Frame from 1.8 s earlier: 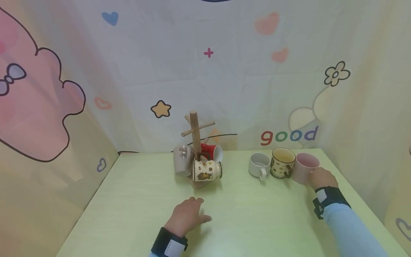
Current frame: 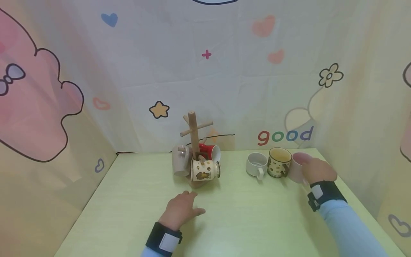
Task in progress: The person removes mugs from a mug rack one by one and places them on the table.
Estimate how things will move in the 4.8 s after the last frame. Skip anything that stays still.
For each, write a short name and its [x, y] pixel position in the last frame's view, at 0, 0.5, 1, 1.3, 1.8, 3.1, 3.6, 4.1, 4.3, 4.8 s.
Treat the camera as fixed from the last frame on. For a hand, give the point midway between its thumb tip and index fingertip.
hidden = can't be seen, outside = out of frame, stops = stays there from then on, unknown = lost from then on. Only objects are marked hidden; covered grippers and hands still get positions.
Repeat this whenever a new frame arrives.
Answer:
red mug: [209, 153] [209, 153] [209, 153] [209, 153] [209, 153] [207, 149] [206, 148] [203, 147] stops
left hand: [204, 199] [195, 188] [189, 177] [186, 166] [185, 153] [187, 150] [187, 151] stops
right hand: [296, 158] [287, 161] [254, 163] [237, 166] [215, 166] [206, 164] [208, 163] [208, 158] stops

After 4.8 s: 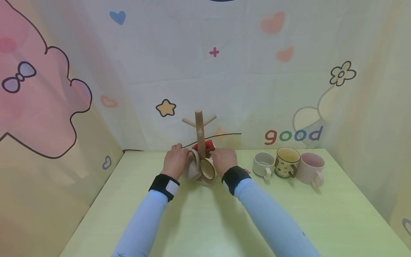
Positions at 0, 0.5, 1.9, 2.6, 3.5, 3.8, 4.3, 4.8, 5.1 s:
red mug: [207, 146] [206, 146] [195, 150] stops
left hand: [194, 153] [194, 154] [196, 157] [193, 159] [186, 163] [182, 167] [183, 173] [186, 173] [189, 172]
right hand: [215, 156] [219, 155] [221, 152] [222, 155] [237, 182] [240, 189] [242, 191] stops

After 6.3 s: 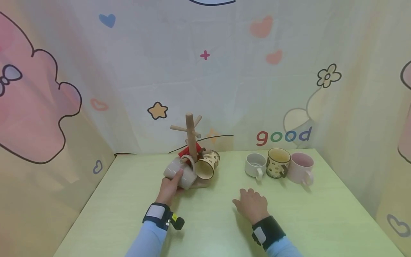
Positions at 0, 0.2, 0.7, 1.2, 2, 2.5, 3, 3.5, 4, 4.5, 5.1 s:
large grey mug: [180, 173] [178, 174] [175, 174] [173, 176] [186, 178] [200, 181] [212, 185] [216, 186] [219, 187] [231, 185] [252, 183]
left hand: [183, 169] [182, 169] [178, 170] [176, 173] [188, 175] [202, 179] [212, 183] [216, 184] [219, 184] [207, 193] [202, 196]
right hand: [239, 193] [240, 194] [241, 194] [242, 192] [238, 191] [226, 193] [226, 194] [226, 195] [231, 195] [241, 192] [259, 191]

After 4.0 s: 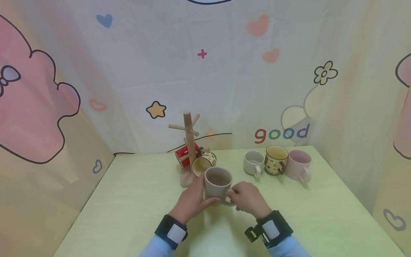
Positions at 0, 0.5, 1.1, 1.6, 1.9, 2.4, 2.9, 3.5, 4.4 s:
large grey mug: [218, 185] [229, 183] [250, 180] [259, 182] [262, 182] [261, 181] stops
left hand: [217, 181] [206, 191] [201, 193] [201, 194] [202, 195] [202, 195] [202, 195] [202, 194] [194, 185]
right hand: [230, 192] [239, 189] [257, 188] [265, 190] [268, 190] [267, 191] [265, 191] [265, 191] [268, 181]

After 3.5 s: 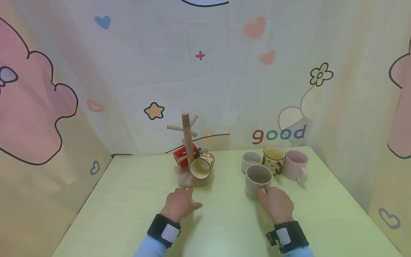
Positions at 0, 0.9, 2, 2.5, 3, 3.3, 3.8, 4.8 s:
left hand: [200, 195] [193, 186] [187, 165] [187, 162] [186, 164] [187, 165] [196, 165] [181, 147]
right hand: [263, 191] [265, 181] [228, 160] [215, 155] [209, 152] [210, 152] [213, 148] [197, 159]

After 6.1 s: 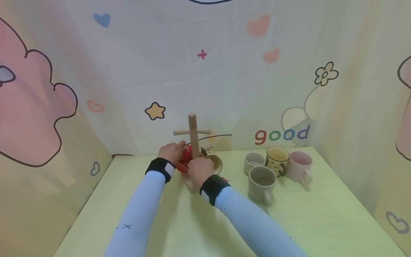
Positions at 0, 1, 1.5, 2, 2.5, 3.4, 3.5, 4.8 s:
red mug: [185, 161] [183, 164] [184, 166] [186, 167] [187, 169] stops
cream mug with brown pattern: [214, 163] [210, 155] [209, 152] [207, 149] [204, 148] stops
left hand: [190, 147] [185, 150] [185, 152] [185, 154] [186, 157] stops
right hand: [193, 171] [189, 163] [204, 162] [207, 159] [212, 158] [212, 154] stops

